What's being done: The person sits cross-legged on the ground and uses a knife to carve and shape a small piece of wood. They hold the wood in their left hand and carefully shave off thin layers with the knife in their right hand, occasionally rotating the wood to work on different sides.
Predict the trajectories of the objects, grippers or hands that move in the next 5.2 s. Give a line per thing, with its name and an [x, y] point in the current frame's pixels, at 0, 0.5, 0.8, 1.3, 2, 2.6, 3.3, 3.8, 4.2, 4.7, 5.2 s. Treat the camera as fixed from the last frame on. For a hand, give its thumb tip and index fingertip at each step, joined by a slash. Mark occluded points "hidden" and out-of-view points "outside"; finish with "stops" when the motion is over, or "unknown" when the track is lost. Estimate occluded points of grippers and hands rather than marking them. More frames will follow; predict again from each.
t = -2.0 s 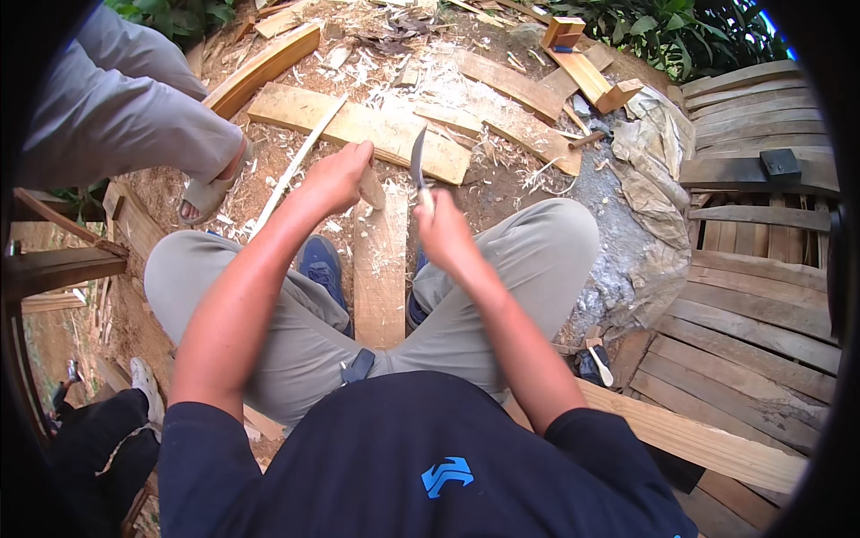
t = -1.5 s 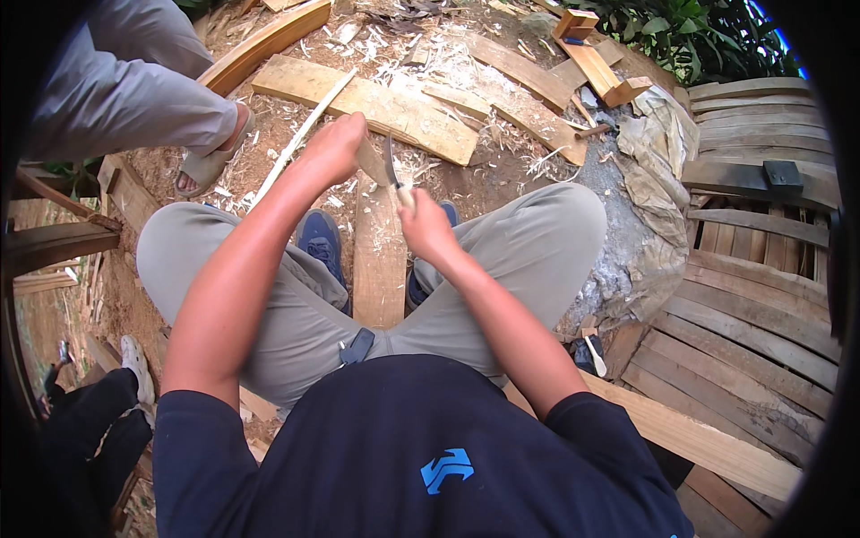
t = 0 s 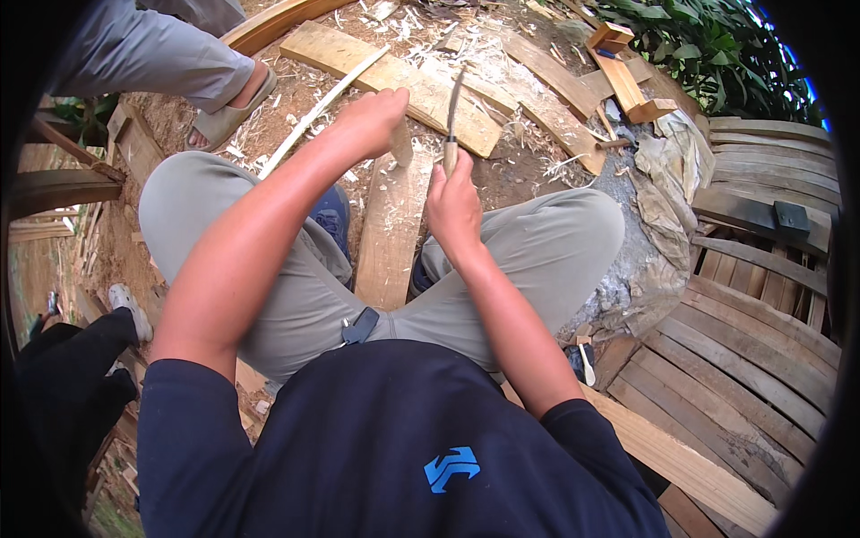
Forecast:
curved knife with wooden handle: [450, 129] [453, 137] [429, 155] [451, 133] [436, 148] [423, 166] [411, 165] [436, 147] [422, 147] [409, 159] [427, 138]
short whittled piece of wood: [399, 136] [399, 136] [399, 137] [398, 137] [398, 138] [400, 137] [388, 135] [378, 122] [381, 129] [388, 133] [386, 135]
left hand: [380, 125]/[394, 109] [380, 125]/[391, 110] [382, 131]/[390, 108] [382, 128]/[389, 109] [381, 127]/[388, 110] [384, 126]/[390, 109] [373, 127]/[376, 101] [383, 124]/[371, 101] [376, 122]/[364, 100] [383, 126]/[370, 107] [381, 130]/[370, 111]
right hand: [437, 173]/[452, 169] [433, 182]/[446, 179] [430, 186]/[442, 183] [436, 175]/[451, 169] [423, 189]/[440, 183] [432, 175]/[419, 185] [411, 184]/[404, 195] [439, 167]/[430, 181] [424, 174]/[430, 179] [412, 173]/[415, 182] [426, 165]/[429, 164]

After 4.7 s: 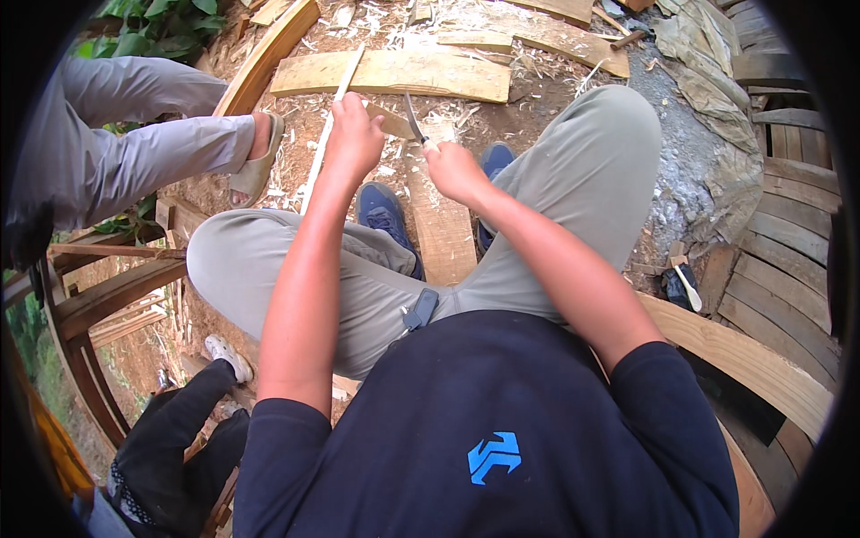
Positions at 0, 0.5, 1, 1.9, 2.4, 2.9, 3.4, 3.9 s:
curved knife with wooden handle: [419, 134] [421, 109] [425, 95] [426, 94] [423, 142] [423, 143] [419, 137] [423, 99]
right hand: [427, 147]/[436, 153] [430, 134]/[437, 131] [428, 133]/[437, 133] [427, 134]/[438, 131] [428, 148]/[440, 141] [428, 156]/[440, 153] [429, 150]/[442, 146] [428, 135]/[439, 131]

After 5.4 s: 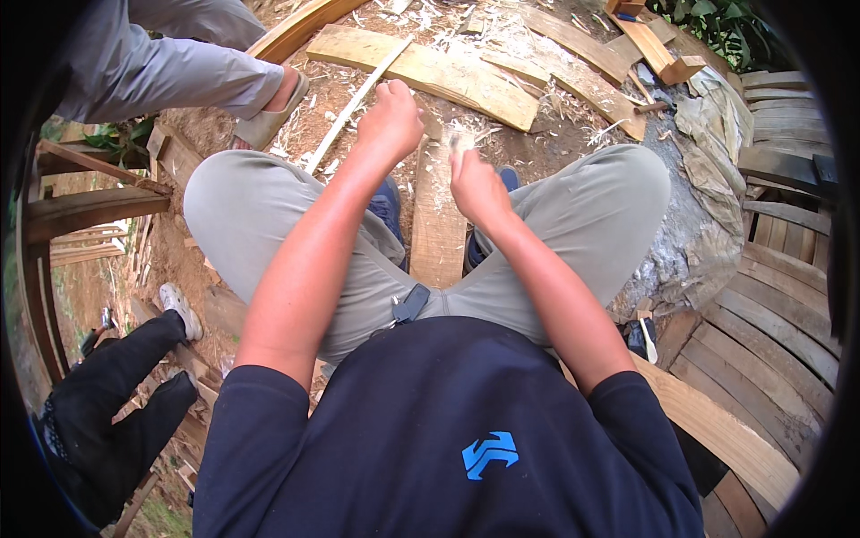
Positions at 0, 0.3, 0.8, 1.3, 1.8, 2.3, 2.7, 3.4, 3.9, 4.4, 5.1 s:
curved knife with wooden handle: [454, 139] [483, 101] [484, 100] [469, 115] [448, 146] [449, 135] [449, 144] [482, 104] [459, 136] [477, 93] [442, 147]
right hand: [455, 158]/[468, 161] [472, 131]/[483, 128] [464, 134]/[472, 137] [461, 145]/[472, 147] [454, 154]/[467, 158] [459, 149]/[469, 153] [457, 156]/[469, 159] [464, 145]/[474, 147] [467, 148]/[460, 165] [477, 130]/[480, 120] [454, 157]/[440, 173]

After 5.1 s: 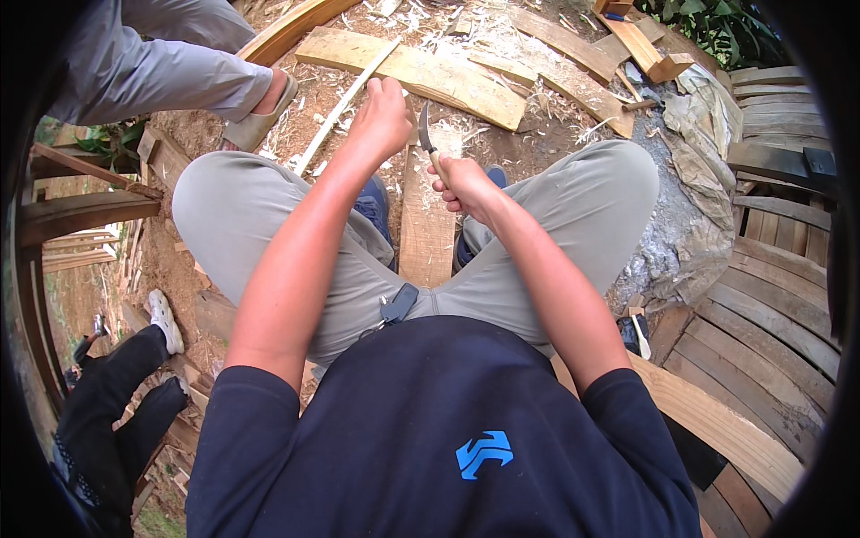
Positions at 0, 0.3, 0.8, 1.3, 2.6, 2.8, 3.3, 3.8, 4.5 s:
curved knife with wooden handle: [429, 147] [457, 108] [427, 146] [440, 116] [429, 145] [437, 140] [433, 148] [453, 107] [445, 125]
right hand: [441, 156]/[428, 173] [461, 129]/[451, 137] [433, 158]/[441, 166] [449, 136]/[454, 137] [435, 156]/[428, 175] [446, 145]/[443, 158] [436, 160]/[442, 170] [454, 129]/[453, 135] [445, 139]/[446, 148]

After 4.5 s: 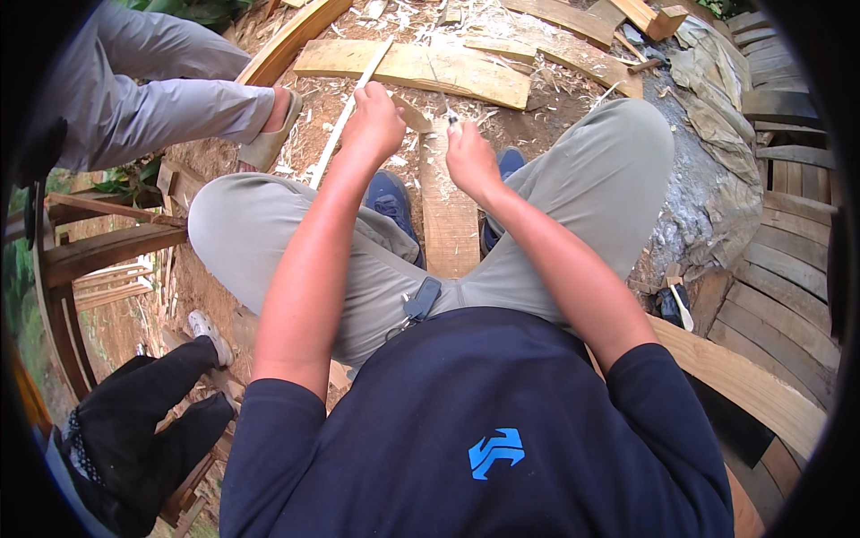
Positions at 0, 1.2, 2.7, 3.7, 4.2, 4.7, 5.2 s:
curved knife with wooden handle: [449, 113] outside outside outside outside outside [498, 6]
short whittled piece of wood: [407, 112] outside outside [403, 2] outside outside [428, 12]
left hand: [398, 108]/[377, 96] [331, 2]/[303, 8] [408, 23]/[381, 4] [421, 32]/[400, 25] [415, 28]/[393, 13] [421, 41]/[403, 25] [430, 51]/[411, 36]
right hand: [451, 126]/[454, 135] outside outside outside/[502, 16] outside/[504, 0] outside/[521, 3] [519, 8]/[528, 13]

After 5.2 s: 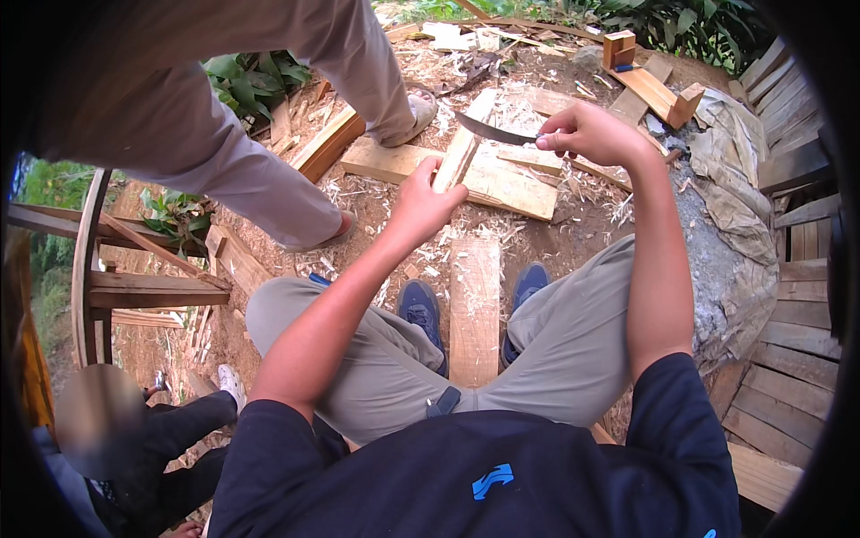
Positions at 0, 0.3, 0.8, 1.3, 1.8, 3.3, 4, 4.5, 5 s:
curved knife with wooden handle: [524, 140] [520, 133] [500, 127] [542, 127] [523, 52] [493, 65] [485, 62] [479, 74] [472, 85]
short whittled piece of wood: [462, 144] [461, 135] [453, 136] [475, 162] [453, 125] [380, 82] [390, 91] [388, 85] [381, 90]
left hand: [462, 188]/[447, 165] [459, 179]/[448, 151] [456, 185]/[443, 160] [467, 202]/[448, 179] [449, 172]/[436, 150] [381, 138]/[371, 117] [394, 143]/[386, 126] [386, 142]/[375, 119] [387, 142]/[373, 124]
right hand: [542, 144]/[551, 145] [537, 138]/[546, 142] [518, 127]/[534, 143] [552, 137]/[570, 141] [537, 79]/[543, 61] [500, 93]/[512, 77] [494, 92]/[508, 86] [485, 105]/[501, 90] [486, 107]/[499, 89]

